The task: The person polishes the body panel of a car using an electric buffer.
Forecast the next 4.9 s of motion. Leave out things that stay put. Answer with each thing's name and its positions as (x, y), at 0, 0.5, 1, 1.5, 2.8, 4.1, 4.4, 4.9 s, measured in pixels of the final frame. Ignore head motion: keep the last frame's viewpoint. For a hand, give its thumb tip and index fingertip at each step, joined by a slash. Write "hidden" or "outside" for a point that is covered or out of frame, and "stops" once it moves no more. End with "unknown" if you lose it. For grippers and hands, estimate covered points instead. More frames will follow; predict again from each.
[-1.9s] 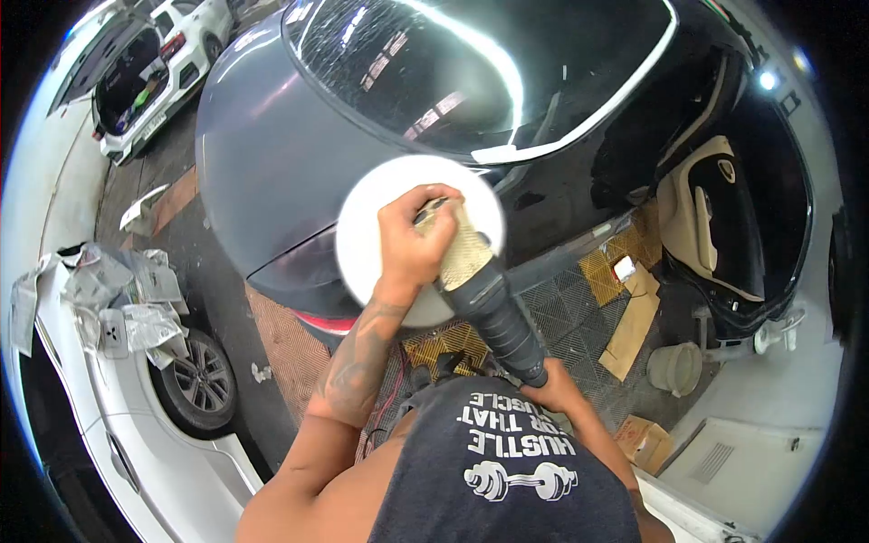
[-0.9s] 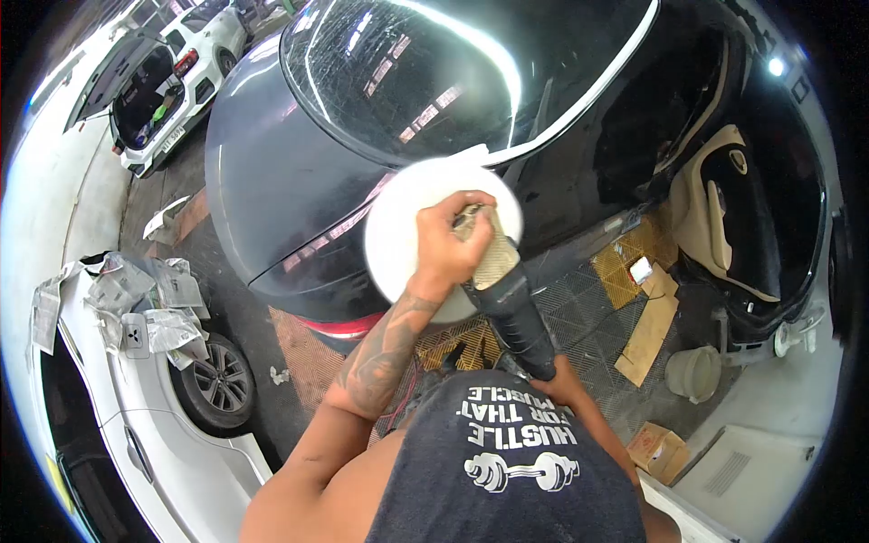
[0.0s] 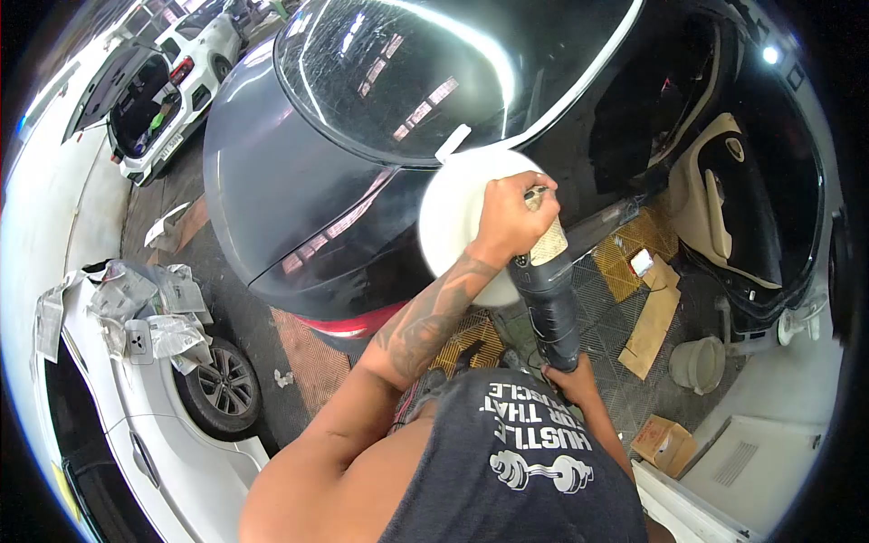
electric buffer with white pad: (532, 251) (392, 278) (431, 263) (390, 272) (401, 289) (345, 286) (360, 286) (380, 282)
left hand: (548, 198)/(549, 189) (357, 222)/(369, 211) (404, 202)/(412, 192) (352, 218)/(364, 205) (370, 239)/(379, 226) (298, 233)/(313, 221) (316, 240)/(328, 226) (339, 229)/(351, 214)
right hand: (543, 369)/(558, 362) (483, 384)/(495, 368) (507, 377)/(520, 369) (490, 379)/(500, 367) (489, 380)/(501, 369) (468, 389)/(474, 369) (476, 395)/(479, 374) (483, 394)/(492, 378)

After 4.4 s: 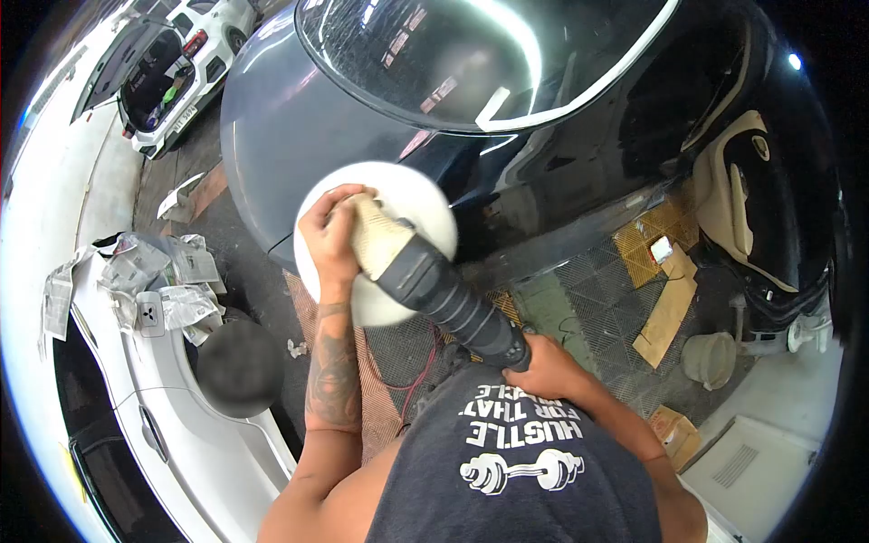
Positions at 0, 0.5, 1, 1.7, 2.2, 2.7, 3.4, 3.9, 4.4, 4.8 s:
electric buffer with white pad: (394, 252) (415, 248) (439, 247) (531, 233) (375, 260) (362, 252) (446, 250) (575, 217) (611, 192) (586, 221)
left hand: (348, 201)/(362, 187) (375, 190)/(387, 176) (405, 193)/(417, 178) (548, 177)/(549, 166) (327, 204)/(341, 191) (312, 197)/(328, 182) (412, 200)/(422, 182) (601, 167)/(607, 157) (641, 148)/(644, 139) (619, 184)/(625, 166)
right hand: (507, 372)/(509, 350) (514, 371)/(522, 354) (524, 365)/(533, 347) (542, 356)/(567, 335) (489, 373)/(492, 350) (483, 372)/(489, 347) (525, 362)/(535, 341) (588, 327)/(607, 317) (621, 293)/(634, 280) (605, 311)/(616, 290)

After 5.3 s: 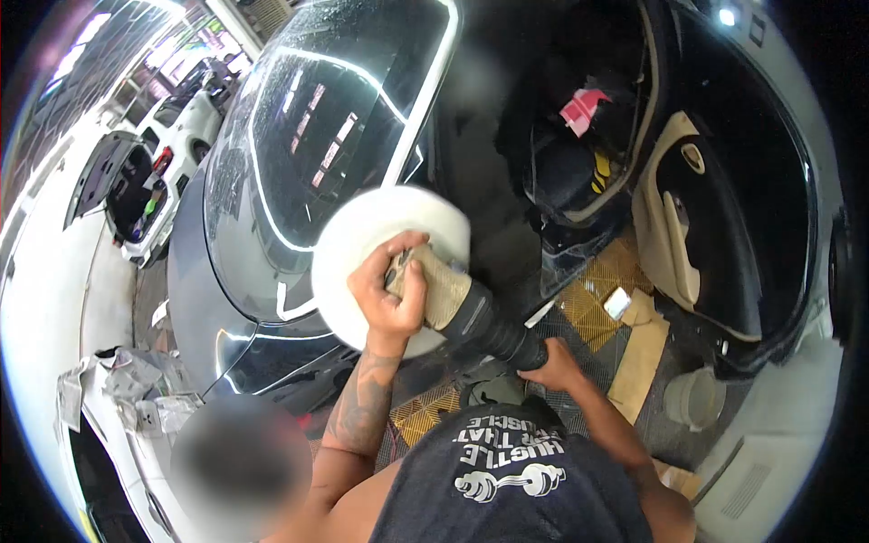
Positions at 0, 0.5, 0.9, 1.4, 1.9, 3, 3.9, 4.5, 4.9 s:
electric buffer with white pad: (439, 293) (460, 248) (488, 159) (488, 186) (511, 108) (333, 394) (289, 397) (326, 398) (261, 412)
left hand: (411, 258)/(416, 238) (444, 195)/(448, 178) (483, 80)/(483, 71) (483, 121)/(485, 106) (505, 34)/(499, 27) (280, 382)/(282, 365) (236, 375)/(244, 360) (269, 386)/(272, 369) (216, 399)/(220, 383)
right hand: (520, 376)/(541, 344) (546, 339)/(558, 304) (560, 297)/(571, 267) (552, 311)/(562, 282) (579, 257)/(589, 248) (453, 429)/(457, 406) (424, 446)/(422, 411) (456, 438)/(458, 415) (373, 452)/(379, 419)

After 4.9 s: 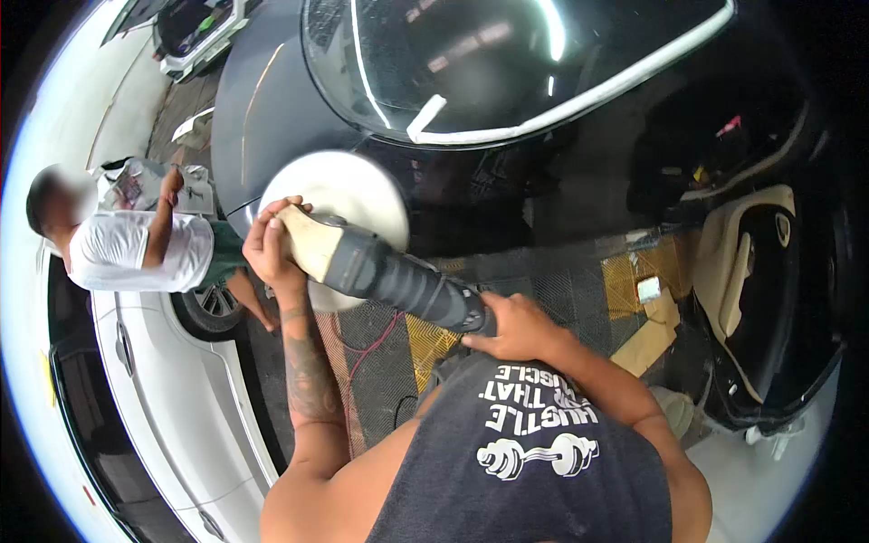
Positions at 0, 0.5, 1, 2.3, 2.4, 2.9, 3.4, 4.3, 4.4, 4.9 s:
electric buffer with white pad: (339, 252) (570, 253) (536, 256) (535, 272) (525, 268) (392, 280) (348, 292) (317, 293) (312, 295) (412, 299)
left hand: (276, 219)/(288, 199) (606, 255)/(617, 231) (571, 271)/(579, 255) (580, 281)/(587, 265) (569, 281)/(577, 266) (373, 301)/(377, 290) (315, 297)/(319, 282) (280, 289)/(286, 273) (279, 289)/(284, 275) (410, 303)/(416, 292)
right hand: (469, 341)/(480, 302) (571, 343)/(588, 339) (513, 340)/(527, 332) (496, 362)/(502, 348) (490, 359)/(499, 346) (423, 355)/(444, 336) (403, 357)/(416, 340) (383, 360)/(394, 345) (381, 360)/(392, 348) (428, 369)/(441, 349)

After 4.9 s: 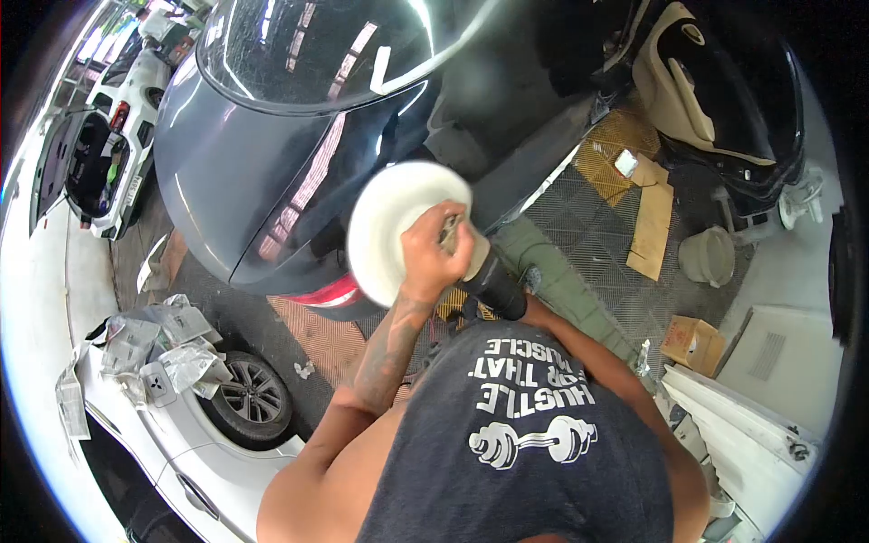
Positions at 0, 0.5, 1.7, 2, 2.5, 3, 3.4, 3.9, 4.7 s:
electric buffer with white pad: (451, 250) (489, 216) (430, 248) (503, 185) (479, 219) (381, 278) (328, 300) (430, 220) (462, 193)
left hand: (460, 225)/(460, 209) (521, 187)/(521, 175) (430, 221)/(432, 200) (542, 146)/(543, 133) (499, 198)/(500, 185) (348, 276)/(343, 257) (273, 285)/(274, 272) (403, 181)/(406, 167) (458, 156)/(459, 142)
right hand: (500, 321)/(498, 297) (511, 317)/(515, 288) (495, 319)/(500, 298) (527, 297)/(526, 276) (505, 309)/(506, 285) (470, 330)/(464, 297) (448, 345)/(438, 301) (506, 324)/(508, 298) (532, 299)/(517, 271)

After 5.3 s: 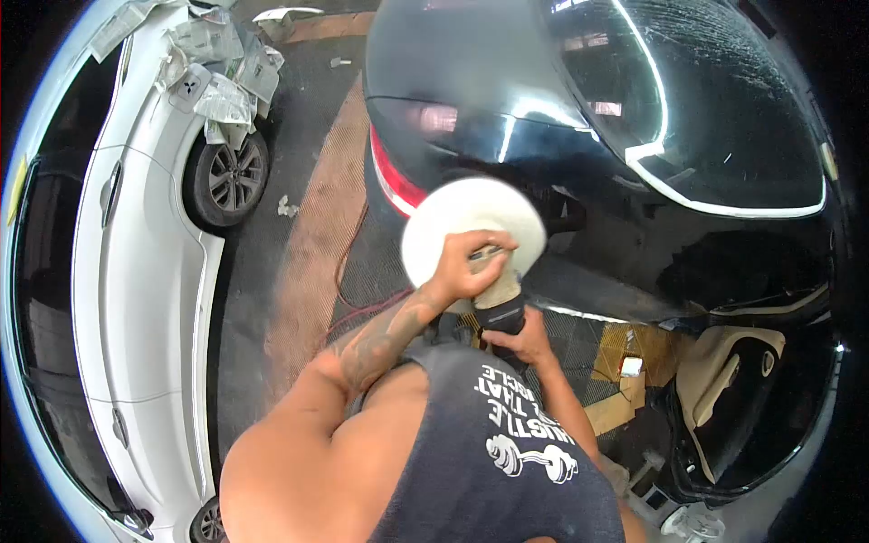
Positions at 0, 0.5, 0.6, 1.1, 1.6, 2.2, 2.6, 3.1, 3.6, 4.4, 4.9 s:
electric buffer with white pad: (492, 271) (451, 244) (472, 249) (421, 236) (391, 209) (588, 277) (487, 183) (558, 207) (491, 196) (600, 293) (453, 243)
left hand: (498, 257)/(508, 246) (451, 216)/(462, 205) (472, 225)/(485, 213) (408, 203)/(420, 190) (379, 167)/(389, 158) (628, 267)/(633, 261) (504, 119)/(510, 118) (594, 149)/(597, 152) (505, 125)/(513, 124) (653, 313)/(660, 305) (489, 254)/(506, 248)
right hand: (486, 336)/(495, 310) (449, 308)/(464, 285) (466, 315)/(478, 290) (428, 301)/(452, 274) (400, 275)/(428, 253) (551, 327)/(556, 307) (506, 320)/(500, 270) (497, 362)/(531, 332) (477, 342)/(512, 317) (502, 337)/(505, 338) (409, 317)/(432, 315)

